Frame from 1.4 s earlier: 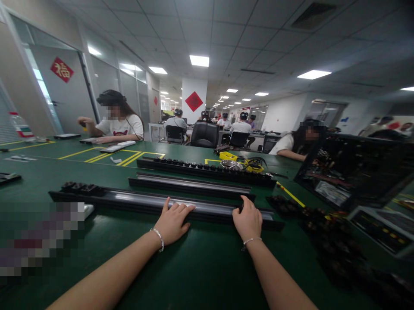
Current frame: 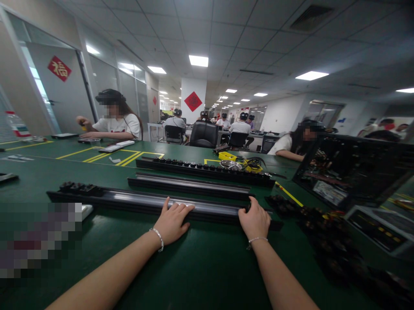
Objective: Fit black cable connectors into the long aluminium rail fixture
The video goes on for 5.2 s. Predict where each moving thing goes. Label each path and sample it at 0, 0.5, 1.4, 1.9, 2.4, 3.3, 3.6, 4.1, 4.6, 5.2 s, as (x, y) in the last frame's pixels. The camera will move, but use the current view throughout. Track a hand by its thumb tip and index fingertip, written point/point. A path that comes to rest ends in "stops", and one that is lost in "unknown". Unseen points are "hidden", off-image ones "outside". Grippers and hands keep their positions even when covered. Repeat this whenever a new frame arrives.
black cable connector: (248, 207) (251, 208) (255, 211) (257, 210) (260, 211) (269, 211) (270, 211) (274, 211) (276, 212) (305, 218)
right hand: (246, 210)/(250, 198) (247, 209)/(251, 203) (249, 210)/(255, 206) (252, 209)/(259, 206) (254, 210)/(264, 207) (263, 210)/(271, 206) (263, 210)/(271, 206) (267, 211)/(274, 207) (270, 211)/(275, 207) (295, 216)/(302, 216)

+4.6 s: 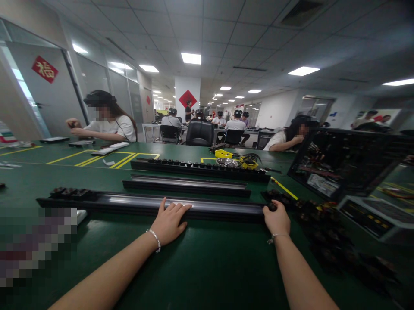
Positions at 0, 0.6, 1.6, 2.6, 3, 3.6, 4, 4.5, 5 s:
black cable connector: (272, 206) (299, 211) hidden hidden hidden hidden hidden hidden hidden
left hand: (185, 222)/(192, 207) (185, 221)/(191, 206) (184, 222)/(191, 207) (182, 213)/(185, 198) (131, 190)/(116, 181) (111, 193)/(95, 190) (111, 192)/(96, 191) (109, 194)/(99, 192) (115, 192)/(102, 194)
right hand: (266, 206)/(271, 202) (290, 210)/(297, 209) (271, 208)/(263, 201) (283, 200)/(280, 194) (245, 209)/(240, 201) stops

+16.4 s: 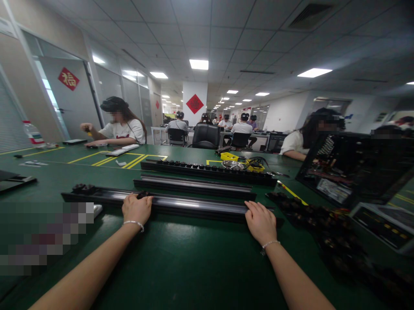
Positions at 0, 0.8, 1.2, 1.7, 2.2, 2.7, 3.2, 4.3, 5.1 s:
black cable connector: (142, 195) (144, 196) (147, 196) (147, 196) (150, 196) (151, 196) (151, 196) (155, 197) (160, 198)
left hand: (149, 197)/(148, 198) (152, 197)/(151, 198) (155, 198)/(152, 200) (155, 198)/(153, 199) (157, 199)/(157, 199) (158, 199)/(160, 199) (159, 199)/(160, 200) (161, 200)/(163, 201) (166, 202)/(168, 202)

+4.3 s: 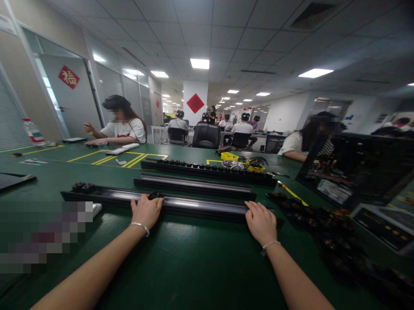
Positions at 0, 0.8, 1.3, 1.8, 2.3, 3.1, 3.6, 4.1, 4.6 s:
black cable connector: (155, 196) (160, 197) (161, 197) (162, 198) (163, 198) (166, 198) (169, 199) (171, 199) (172, 201)
left hand: (161, 199)/(163, 200) (166, 201)/(167, 201) (167, 202)/(168, 202) (167, 202)/(168, 201) (168, 202)/(170, 201) (170, 204)/(172, 201) (173, 205)/(175, 202) (175, 206)/(178, 200) (174, 206)/(166, 201)

